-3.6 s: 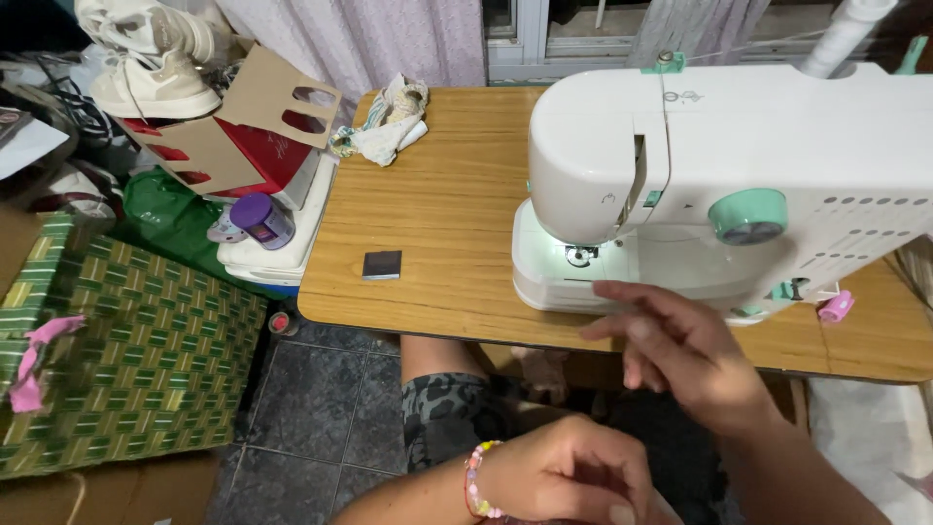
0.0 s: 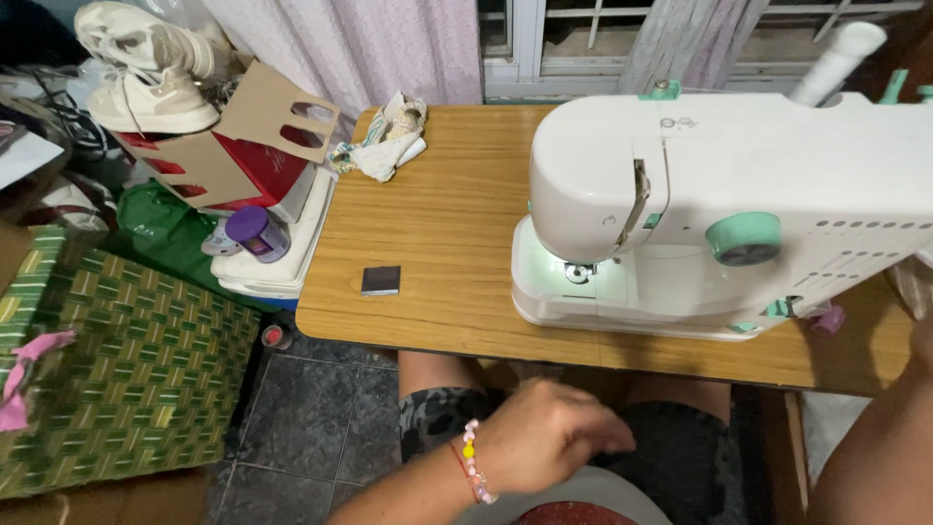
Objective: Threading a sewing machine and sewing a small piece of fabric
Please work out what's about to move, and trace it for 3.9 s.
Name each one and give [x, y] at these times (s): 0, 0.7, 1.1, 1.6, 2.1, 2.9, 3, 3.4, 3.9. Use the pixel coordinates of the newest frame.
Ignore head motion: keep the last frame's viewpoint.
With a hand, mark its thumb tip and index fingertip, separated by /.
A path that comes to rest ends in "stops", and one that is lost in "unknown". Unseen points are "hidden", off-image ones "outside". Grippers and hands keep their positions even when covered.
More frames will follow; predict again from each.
white sewing thread: hidden [596, 358] [603, 327] [610, 352] [563, 335] [578, 339] [570, 338] [589, 367] [604, 391]
left hand: [608, 436]/[630, 445] [553, 427]/[562, 440] [593, 334]/[609, 335] [588, 453]/[596, 452] [553, 344]/[569, 349] [561, 360]/[565, 345] [558, 361]/[564, 351] [584, 389]/[589, 389] [566, 338]/[569, 329]
right hand: [900, 343]/[903, 309] [606, 411]/[576, 406] [594, 489]/[559, 481] [611, 370]/[587, 369] [634, 406]/[610, 390] [669, 251]/[670, 233] [634, 248]/[657, 240] [591, 329]/[590, 330] [680, 458]/[676, 471]

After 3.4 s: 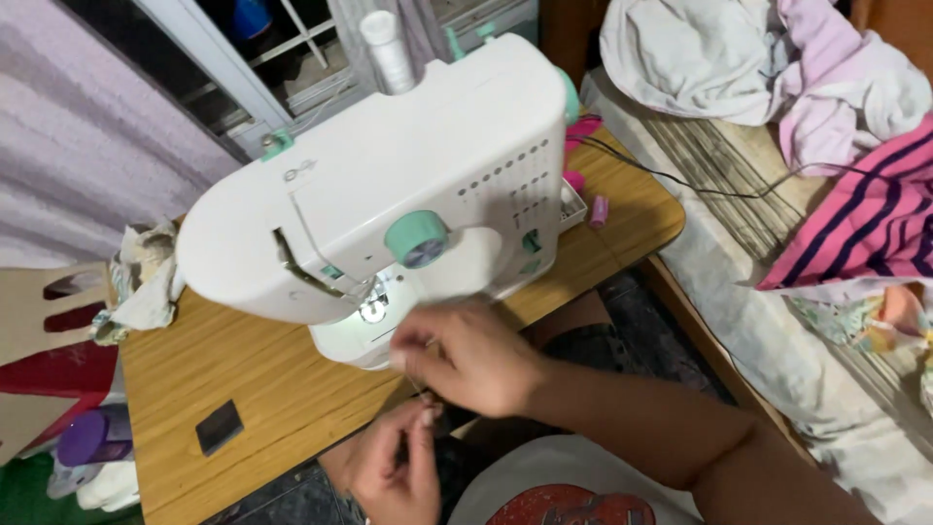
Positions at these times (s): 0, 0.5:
white sewing thread: [415, 386] [442, 398]
left hand: [422, 409]/[429, 404] [387, 372]/[390, 358]
right hand: [395, 354]/[398, 353] [525, 414]/[535, 422]

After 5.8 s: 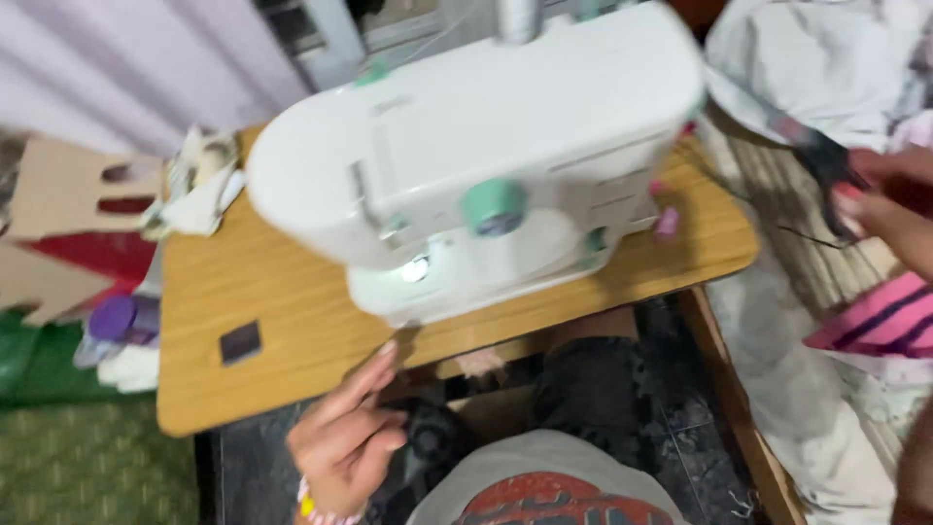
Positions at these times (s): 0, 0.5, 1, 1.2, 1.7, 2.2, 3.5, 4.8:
white sewing thread: hidden [423, 366] [403, 341] [394, 330] [403, 336] [413, 317] [411, 286] [408, 271]
left hand: [402, 435]/[408, 418] [431, 421]/[428, 421] [426, 441]/[423, 420] [405, 443]/[409, 421] [413, 412]/[401, 371] [411, 324]/[407, 314] [401, 296]/[405, 289] [402, 283]/[402, 286]
right hand: [844, 199]/[858, 163] [621, 56]/[627, 49] unknown

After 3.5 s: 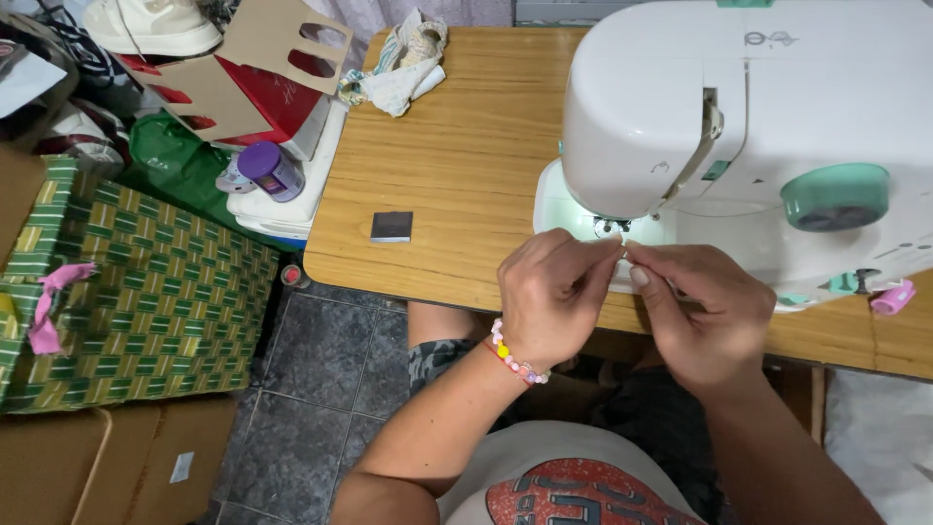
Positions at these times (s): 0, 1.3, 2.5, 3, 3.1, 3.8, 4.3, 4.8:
right hand: [641, 267]/[635, 249] [648, 248]/[617, 228] [647, 246]/[620, 224] [647, 244]/[624, 232] [645, 244]/[624, 231] [645, 244]/[621, 233] [646, 244]/[622, 232] [645, 243]/[630, 239]

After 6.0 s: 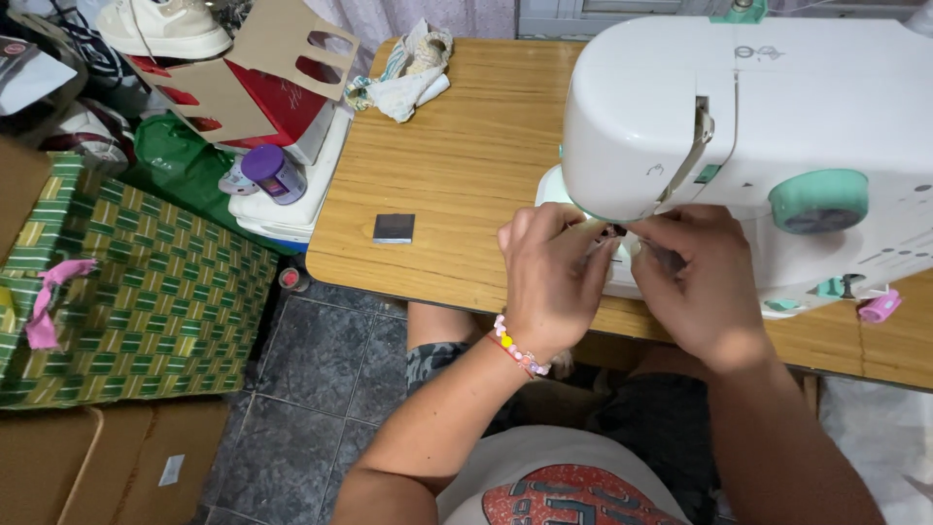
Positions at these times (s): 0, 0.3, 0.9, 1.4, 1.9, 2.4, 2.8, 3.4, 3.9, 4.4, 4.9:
white sewing thread: [617, 233] [616, 227] [617, 267] [617, 281] [617, 297] [619, 259] [608, 261] [613, 246] [611, 244] [608, 244] [616, 235]
left hand: [610, 244]/[607, 240] [598, 240]/[595, 228] [619, 296]/[624, 287] [624, 329]/[677, 316] [589, 305]/[618, 295] [590, 267]/[598, 268] [591, 261]/[598, 260] [585, 254]/[594, 251] [585, 242]/[593, 243] stops
right hand: [645, 254]/[616, 222] [665, 254]/[638, 219] [627, 256]/[622, 239] [637, 331]/[636, 331] [626, 305]/[630, 291] [645, 262]/[643, 249] [621, 265]/[623, 253] [641, 251]/[640, 241] [636, 250]/[634, 235] [616, 242]/[618, 232] [637, 236]/[635, 234]

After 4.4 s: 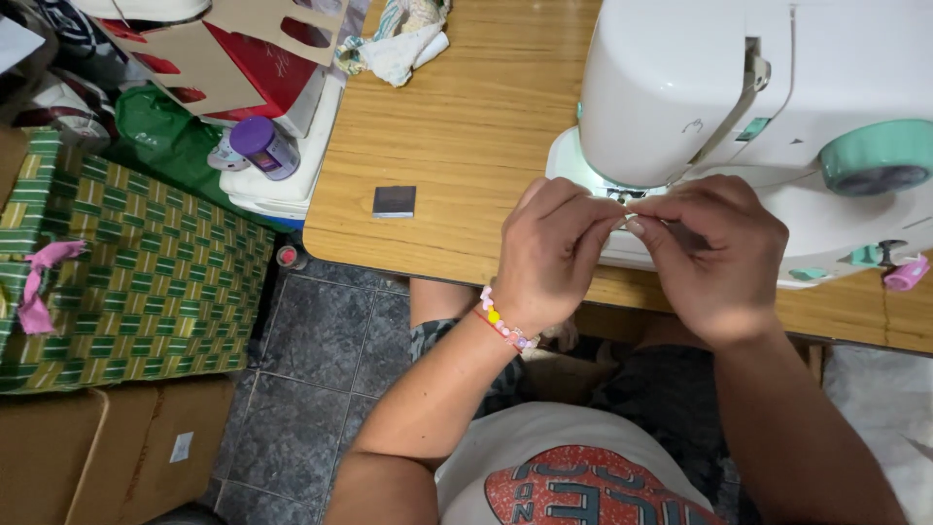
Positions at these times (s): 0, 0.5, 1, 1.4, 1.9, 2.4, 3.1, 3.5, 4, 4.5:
white sewing thread: [628, 214] [636, 205] [630, 203] [636, 202] [630, 198] stops
left hand: [610, 214]/[622, 213] [611, 214]/[618, 213] [620, 211]/[625, 210] [619, 210]/[633, 206] [624, 206]/[632, 200] [624, 197]/[626, 199] stops
right hand: [636, 213]/[638, 201] [659, 205]/[657, 203] [650, 227]/[644, 202] [648, 228]/[644, 199] [658, 226]/[633, 185] [654, 220]/[628, 183] [651, 217]/[628, 187] [650, 216]/[629, 187] [650, 214]/[623, 197] [650, 215]/[627, 205]

